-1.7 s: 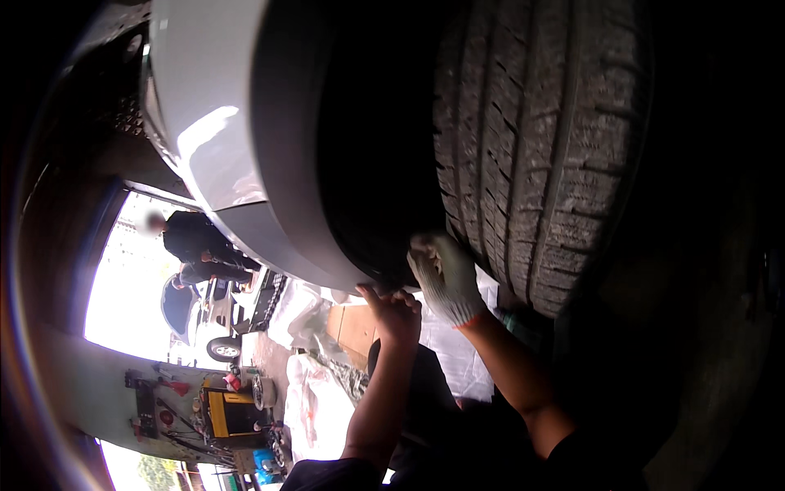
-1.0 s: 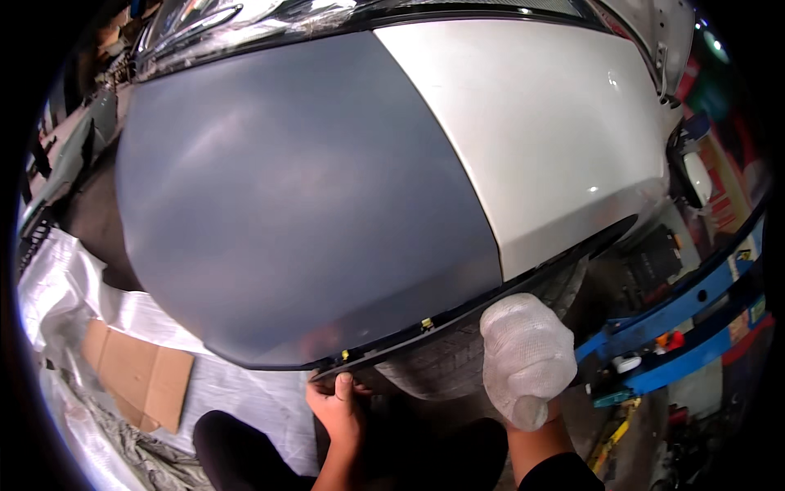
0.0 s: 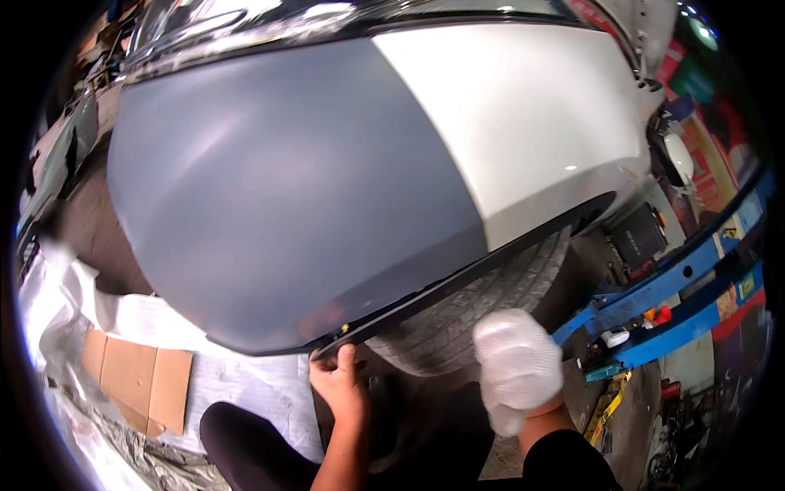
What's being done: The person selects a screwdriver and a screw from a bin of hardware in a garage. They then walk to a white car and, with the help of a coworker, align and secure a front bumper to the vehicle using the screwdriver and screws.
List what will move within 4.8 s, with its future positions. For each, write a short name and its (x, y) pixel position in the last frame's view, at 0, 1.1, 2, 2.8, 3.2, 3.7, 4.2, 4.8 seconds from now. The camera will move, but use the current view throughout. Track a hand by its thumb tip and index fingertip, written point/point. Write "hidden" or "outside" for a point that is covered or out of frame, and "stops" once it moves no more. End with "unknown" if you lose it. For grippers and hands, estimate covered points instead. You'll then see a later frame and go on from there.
black plastic wheel arch trim: (478, 270) (465, 235) (465, 298) (472, 299) (463, 299) (465, 313) (442, 319) (438, 319)
left hand: (347, 344)/(342, 342) (329, 328)/(333, 335) (372, 352)/(372, 350) (375, 354)/(379, 341) (381, 345)/(397, 326) (425, 340)/(403, 319) (360, 358)/(372, 336) (346, 351)/(363, 341)
right hand: (532, 390)/(536, 393) (567, 195)/(596, 197) (376, 350)/(383, 332) (400, 344)/(406, 319) (379, 359)/(392, 323) (378, 359)/(377, 336) (370, 355)/(377, 334) (361, 357)/(366, 345)

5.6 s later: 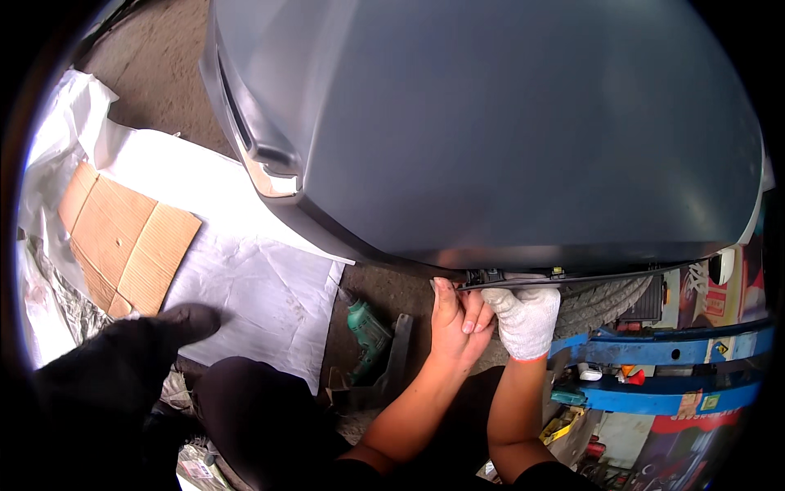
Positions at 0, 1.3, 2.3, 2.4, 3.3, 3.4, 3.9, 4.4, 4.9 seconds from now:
black plastic wheel arch trim: (574, 280) (586, 296) (589, 290) (590, 288) (591, 286) (592, 287) (583, 282) stops
left hand: (430, 278)/(459, 268) (448, 284)/(459, 263) (450, 284)/(461, 266) (454, 283)/(466, 267) (467, 286)/(474, 276) (462, 286)/(476, 273) (465, 284)/(481, 258) (466, 276)/(472, 249) (471, 278)/(469, 261)
right hand: (485, 288)/(506, 265) (487, 293)/(502, 265) (475, 294)/(490, 257) (475, 290)/(491, 255) (497, 286)/(518, 259) (505, 287)/(525, 263) (498, 286)/(522, 256) (492, 277)/(508, 259) (491, 289)/(504, 263)

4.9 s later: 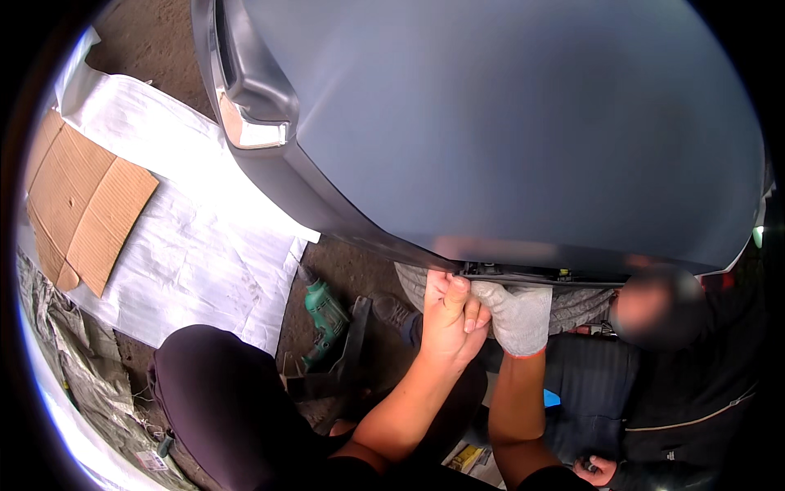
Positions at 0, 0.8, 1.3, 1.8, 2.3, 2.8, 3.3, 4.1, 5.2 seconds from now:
black plastic wheel arch trim: (558, 281) (560, 288) (548, 274) (580, 293) (589, 274) (673, 227) stops
left hand: (457, 270)/(453, 251) (449, 291)/(450, 257) (421, 275)/(450, 256) (476, 297)/(478, 269) (498, 292)/(480, 258) (417, 225)/(420, 229) (291, 204)/(302, 200) (230, 180)/(236, 184) unknown
right hand: (476, 283)/(491, 257) (565, 280)/(559, 269) (530, 285)/(525, 274) (488, 298)/(474, 284) (499, 298)/(481, 259) (548, 256)/(486, 214) (369, 258)/(372, 266) (256, 387)/(277, 382) outside

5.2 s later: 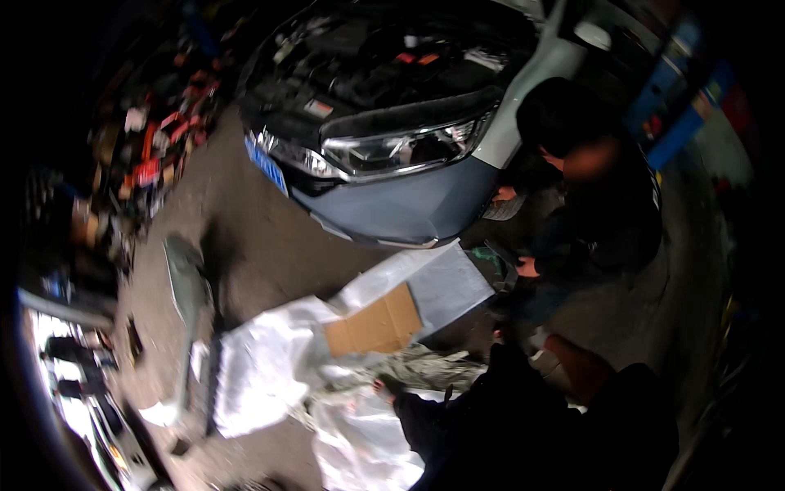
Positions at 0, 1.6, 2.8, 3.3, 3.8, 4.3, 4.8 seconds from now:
left hand: (331, 442)/(332, 440) (411, 108)/(412, 94) (408, 97)/(410, 86) (409, 97)/(411, 87) (410, 96)/(411, 87) (409, 99)/(410, 87) (410, 103)/(410, 88)
right hand: (521, 343)/(523, 341) (353, 277)/(350, 275) (341, 263)/(337, 259) stops

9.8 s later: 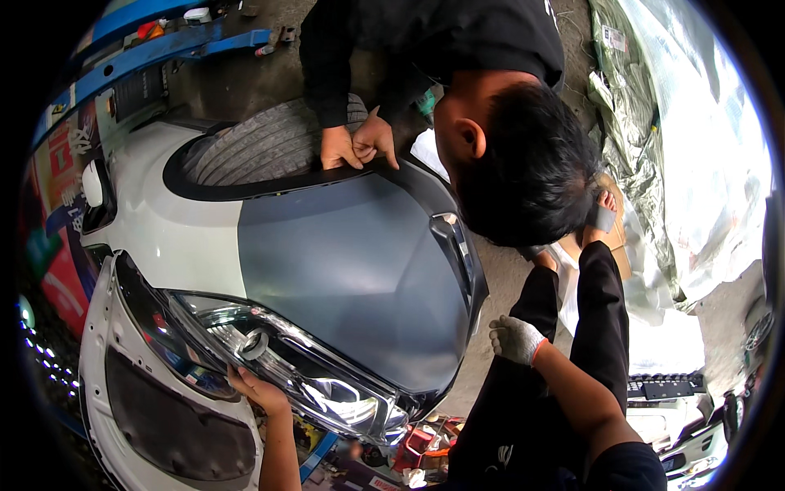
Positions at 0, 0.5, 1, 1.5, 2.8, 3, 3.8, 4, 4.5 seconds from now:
left hand: (237, 371)/(229, 362) (233, 371)/(227, 360) (231, 374)/(228, 361) (231, 373)/(227, 362) (244, 373)/(232, 365) (250, 382)/(231, 378) (601, 324)/(584, 323) (502, 345)/(470, 355) (324, 293)/(289, 309)
right hand: (502, 316)/(493, 326) (503, 315)/(494, 326) (506, 318)/(496, 328) (506, 318)/(496, 328) (509, 320)/(501, 329) (507, 316)/(497, 326) (619, 341)/(619, 334) (607, 279)/(599, 274) (544, 203)/(544, 198)

